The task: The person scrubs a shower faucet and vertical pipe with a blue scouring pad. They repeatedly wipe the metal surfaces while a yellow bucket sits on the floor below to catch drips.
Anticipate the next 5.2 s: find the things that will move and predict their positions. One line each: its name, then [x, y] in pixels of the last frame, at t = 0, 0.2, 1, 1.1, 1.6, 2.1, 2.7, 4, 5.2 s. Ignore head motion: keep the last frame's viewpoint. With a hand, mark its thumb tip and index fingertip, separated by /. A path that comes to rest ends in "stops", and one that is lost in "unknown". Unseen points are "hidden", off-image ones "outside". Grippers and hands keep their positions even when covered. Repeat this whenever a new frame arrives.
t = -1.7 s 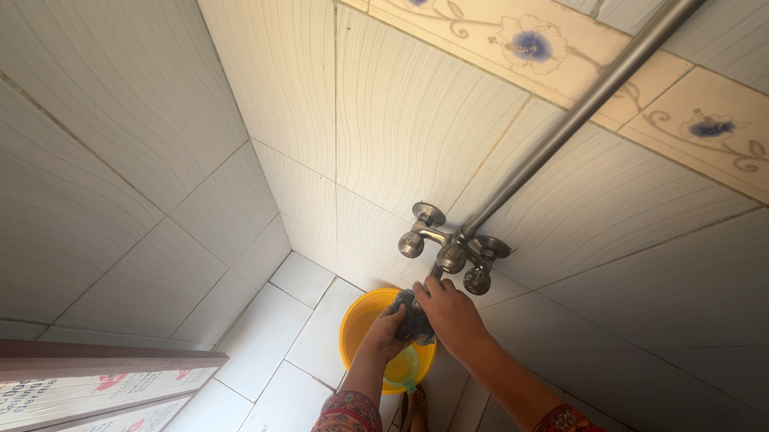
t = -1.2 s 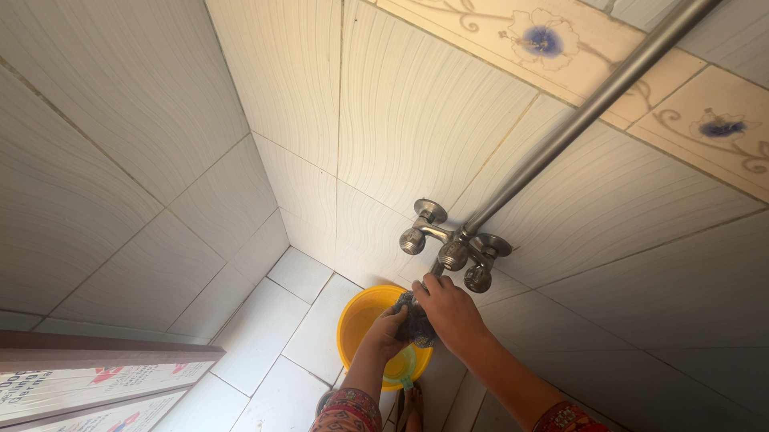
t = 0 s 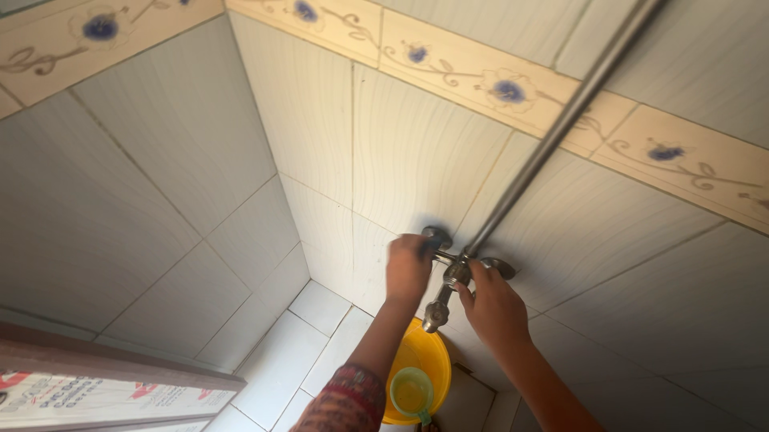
blue scouring pad: [427, 246] [405, 252] [431, 237] [418, 243] [441, 238] [444, 238] [412, 236] [439, 264] [439, 257]
left hand: [428, 252]/[425, 242] [429, 260]/[442, 245] [433, 245]/[429, 234] [424, 242]/[415, 236] [433, 254]/[439, 241] [443, 253]/[446, 242] [417, 236]/[411, 240] [419, 245]/[437, 247] [419, 270]/[441, 259]

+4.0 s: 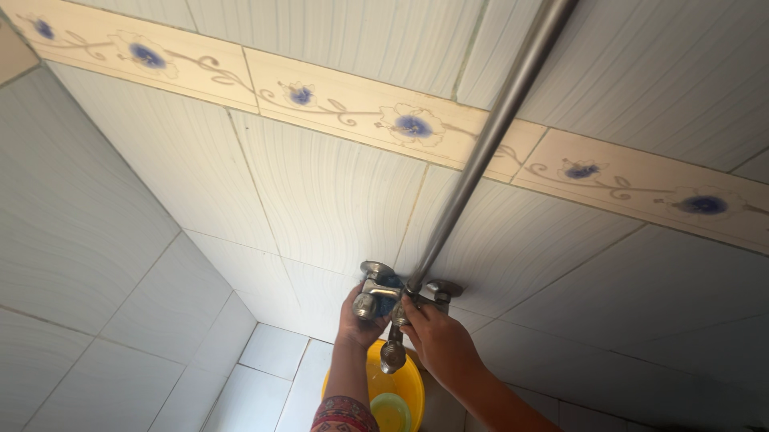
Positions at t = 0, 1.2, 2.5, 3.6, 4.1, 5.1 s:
blue scouring pad: [387, 296] [385, 292] [393, 264] [368, 290] [349, 302] [369, 283]
left hand: [361, 282]/[381, 279] [367, 312]/[387, 292] [389, 283]/[398, 280] [385, 319]/[391, 312] [358, 304]/[354, 293] [363, 279]/[365, 275]

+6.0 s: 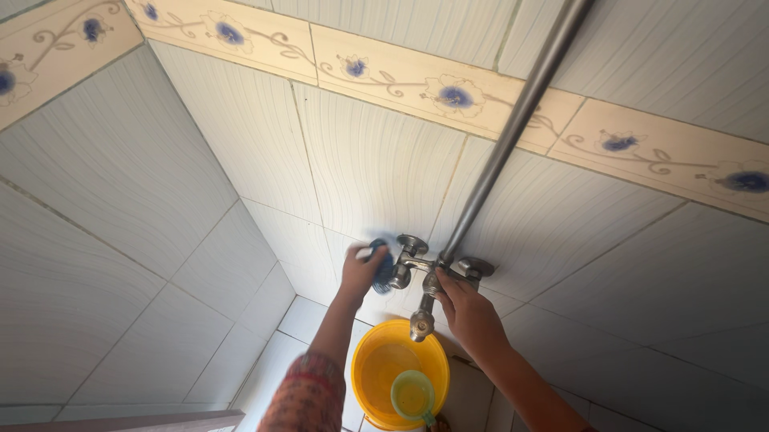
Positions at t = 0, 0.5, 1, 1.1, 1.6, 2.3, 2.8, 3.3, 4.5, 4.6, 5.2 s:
blue scouring pad: [381, 265] [406, 285] [398, 270] [400, 269] [403, 270] [394, 282] [389, 290] [394, 268] [395, 268] [409, 266] [408, 267]
left hand: [384, 248]/[374, 245] [393, 259]/[412, 265] [408, 283]/[394, 261] [407, 283]/[399, 263] [402, 287]/[398, 264] [395, 285]/[384, 270] [388, 273]/[402, 277] [394, 254]/[391, 260] [412, 290]/[405, 260] [412, 266]/[402, 254] [409, 271]/[401, 256]

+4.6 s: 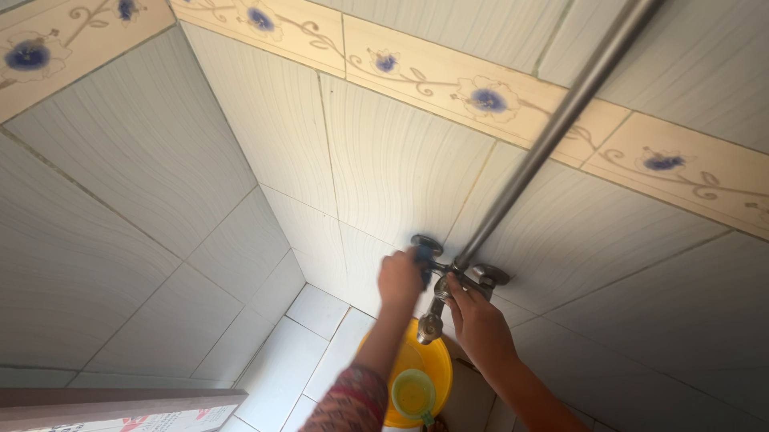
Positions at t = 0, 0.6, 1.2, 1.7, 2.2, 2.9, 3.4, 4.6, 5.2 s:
blue scouring pad: [421, 264] [420, 265] [420, 256] [418, 259] [415, 263] [405, 287] [407, 283] [413, 262] [420, 276]
left hand: [423, 265]/[415, 252] [420, 270]/[413, 254] [420, 270]/[414, 254] [420, 263]/[411, 253] [416, 260]/[407, 255] [398, 271]/[412, 271] [398, 261]/[414, 266] [415, 254]/[406, 256] [420, 294]/[421, 262]

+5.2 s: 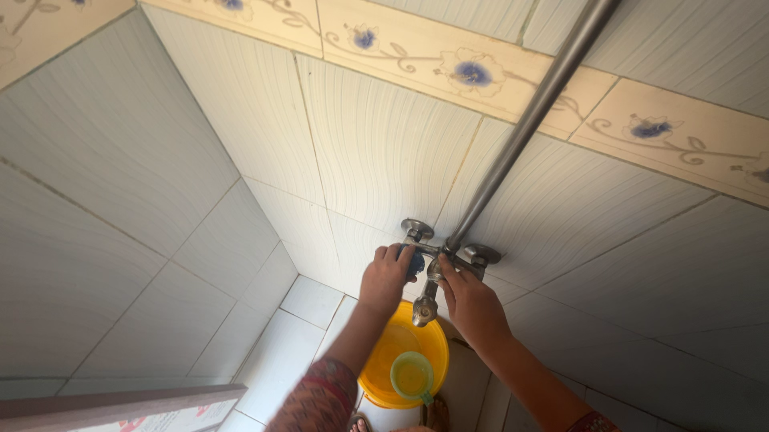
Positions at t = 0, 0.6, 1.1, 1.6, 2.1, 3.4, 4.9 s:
blue scouring pad: [411, 260] [405, 262] [406, 277] [471, 295] [499, 234] [459, 269] [460, 276]
left hand: [412, 278]/[412, 246] [410, 275]/[412, 254] [380, 251]/[415, 251] [447, 305]/[439, 286] [451, 281]/[437, 256] [432, 320]/[425, 295] [430, 322]/[428, 293]
right hand: [440, 285]/[440, 257] [442, 283]/[443, 257] [446, 297]/[443, 274] [479, 291]/[488, 286] [499, 247]/[513, 214] [454, 271]/[456, 254] [451, 267]/[464, 258]

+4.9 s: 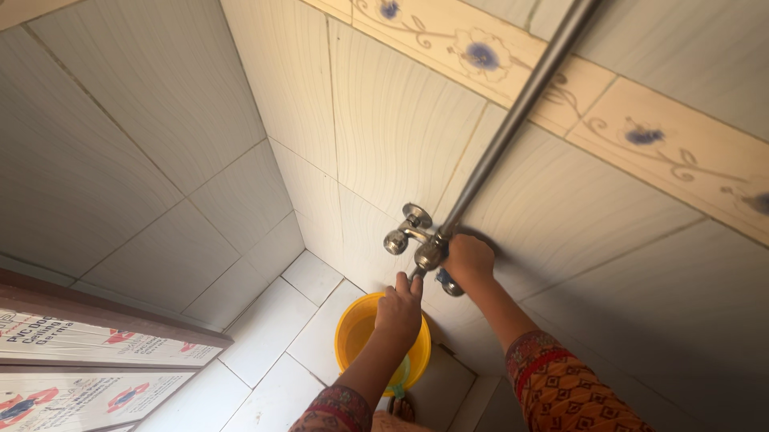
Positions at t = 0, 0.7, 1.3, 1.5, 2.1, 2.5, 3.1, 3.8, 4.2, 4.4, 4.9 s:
blue scouring pad: [447, 271] [472, 266] [465, 282] [448, 275] [473, 256] [468, 248] [443, 213] [435, 224] [457, 214] [490, 192] [476, 186]
right hand: [440, 260]/[454, 255] [462, 271]/[481, 256] [478, 270]/[469, 263] [464, 265]/[452, 254] [451, 273]/[462, 249] [476, 268]/[466, 247] [473, 259]/[458, 233] [470, 260]/[462, 244] [479, 254]/[462, 230] [506, 239]/[489, 208] [509, 227]/[482, 202]

